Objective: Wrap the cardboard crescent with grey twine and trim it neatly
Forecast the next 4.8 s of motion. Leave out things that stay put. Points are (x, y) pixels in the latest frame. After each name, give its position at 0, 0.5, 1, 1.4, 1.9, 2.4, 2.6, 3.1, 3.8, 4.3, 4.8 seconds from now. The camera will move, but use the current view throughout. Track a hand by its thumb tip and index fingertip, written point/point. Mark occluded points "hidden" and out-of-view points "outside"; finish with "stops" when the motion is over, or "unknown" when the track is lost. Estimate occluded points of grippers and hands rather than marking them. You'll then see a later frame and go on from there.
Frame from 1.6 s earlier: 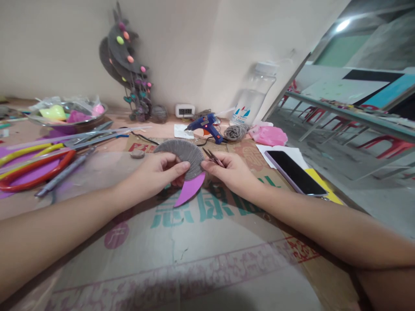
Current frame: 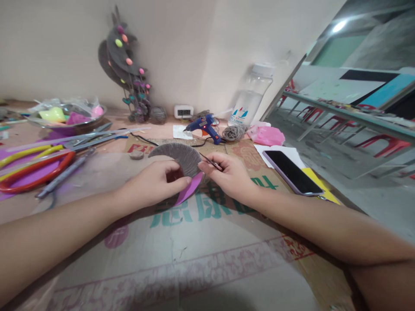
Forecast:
purple crescent partly wrapped in grey twine: (189, 161) (191, 156) (192, 153) (191, 155) (193, 150) (190, 153) (191, 152) (197, 147) (190, 157) (194, 150) (194, 150)
small metal thread snips: (211, 162) (213, 160) (213, 155) (212, 160) (214, 154) (214, 162) (213, 163) (217, 150) (212, 159) (214, 153) (214, 153)
left hand: (191, 179)/(174, 186) (194, 173)/(179, 183) (191, 176)/(181, 185) (192, 175)/(180, 185) (190, 176)/(184, 181) (190, 175)/(188, 178) (187, 175)/(193, 173) (179, 168)/(187, 164) (189, 165)/(178, 180) (182, 176)/(187, 180) (188, 162)/(182, 176)
right hand: (199, 164)/(206, 173) (201, 160)/(206, 169) (202, 157)/(204, 165) (201, 159)/(206, 169) (203, 156)/(206, 165) (200, 161)/(205, 170) (199, 163)/(204, 171) (206, 153)/(207, 160) (200, 160)/(205, 170) (204, 155)/(204, 161) (204, 155)/(203, 160)

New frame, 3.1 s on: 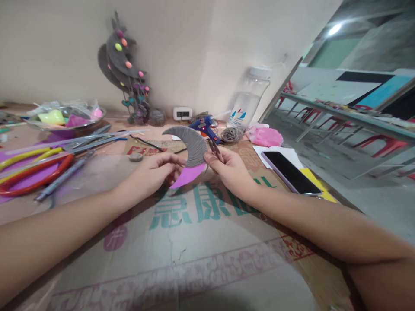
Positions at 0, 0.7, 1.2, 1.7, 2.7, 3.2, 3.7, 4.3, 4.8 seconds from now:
purple crescent partly wrapped in grey twine: (196, 149) (189, 158) (193, 151) (193, 152) (190, 159) (188, 163) stops
small metal thread snips: (215, 151) (210, 160) (213, 155) (213, 155) (210, 158) (207, 161) (208, 161) (196, 173) (196, 175)
left hand: (178, 170)/(186, 166) (188, 167)/(177, 182) (181, 178)/(186, 182) (187, 164)/(181, 178) (187, 167)/(180, 182) (184, 161)/(182, 175) (184, 161)/(182, 177) (183, 160)/(178, 178) (183, 161)/(177, 180)
right hand: (204, 155)/(206, 162) (199, 162)/(204, 171) (203, 157)/(203, 163) (203, 157)/(201, 162) (199, 161)/(202, 169) (196, 165)/(202, 172) (197, 164)/(201, 171) (201, 175)/(193, 167) (201, 176)/(194, 169)

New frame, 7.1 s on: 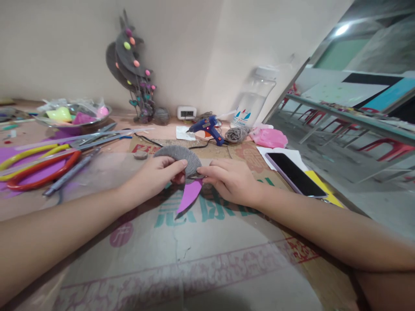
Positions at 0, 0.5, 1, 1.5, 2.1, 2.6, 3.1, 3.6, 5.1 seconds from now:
purple crescent partly wrapped in grey twine: (192, 161) (192, 161) (192, 160) (192, 161) (192, 161) (190, 155) (190, 155) (191, 155) (185, 153)
small metal thread snips: (198, 177) (198, 179) (200, 175) (198, 177) (198, 177) (206, 169) (204, 170) (205, 170) (229, 169)
left hand: (188, 161)/(182, 181) (188, 161)/(182, 181) (188, 161)/(183, 180) (190, 162)/(181, 181) (191, 164)/(183, 183) (186, 154)/(182, 172) (186, 154)/(182, 172) (187, 154)/(182, 173) (186, 151)/(187, 150)
right hand: (205, 178)/(199, 172) (204, 179)/(198, 173) (206, 179)/(199, 169) (205, 179)/(198, 172) (206, 178)/(199, 172) (209, 172)/(202, 164) (208, 172)/(202, 165) (209, 172)/(202, 166) (212, 173)/(212, 173)

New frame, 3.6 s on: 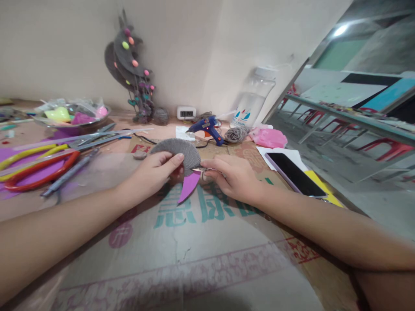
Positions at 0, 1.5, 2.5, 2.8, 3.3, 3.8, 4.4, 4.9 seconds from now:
purple crescent partly wrapped in grey twine: (190, 155) (184, 153) (184, 152) (183, 151) (183, 152) (183, 151) (185, 151) (189, 145)
small metal thread snips: (204, 170) (229, 169) (209, 162) (206, 166) (205, 167) (206, 165) (208, 164) (208, 184)
left hand: (187, 154)/(182, 173) (186, 151)/(186, 150) (191, 158)/(190, 164) (191, 159)/(190, 162) (192, 159)/(191, 159) (193, 159)/(191, 161) (191, 159)/(190, 162) (188, 159)/(182, 148)
right hand: (208, 172)/(202, 166) (211, 173)/(212, 174) (210, 169)/(203, 158) (208, 172)/(204, 163) (207, 171)/(203, 164) (209, 170)/(204, 163) (207, 170)/(204, 162) (208, 183)/(207, 180)

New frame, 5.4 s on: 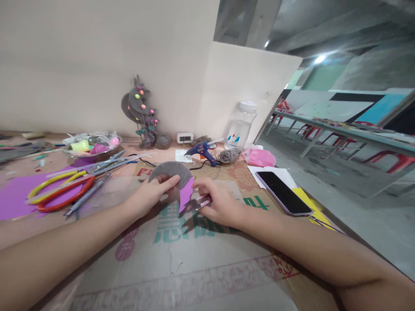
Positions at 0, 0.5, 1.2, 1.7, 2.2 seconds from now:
small metal thread snips: (200, 204) (205, 183) (210, 189) (207, 187) (212, 163)
left hand: (182, 176)/(181, 185) (185, 181)/(176, 197) (183, 183)/(176, 198) (182, 180)/(174, 196) (184, 180)/(173, 194)
right hand: (193, 203)/(191, 186) (193, 186)/(196, 193) (198, 187)/(198, 193) (194, 187)/(195, 190) (209, 170)/(207, 160)

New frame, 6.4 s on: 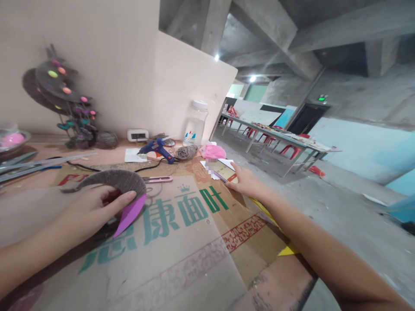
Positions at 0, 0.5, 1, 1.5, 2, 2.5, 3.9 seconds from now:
blue hot glue gun: (157, 149) (157, 149) (157, 149) (157, 149) (156, 140) (175, 150) (169, 171)
right hand: (226, 182)/(231, 162) (227, 182)/(229, 160) (224, 183)/(229, 162) (170, 159)/(172, 144) (156, 147)/(160, 143) (164, 157)/(163, 161) (150, 185)/(154, 185)

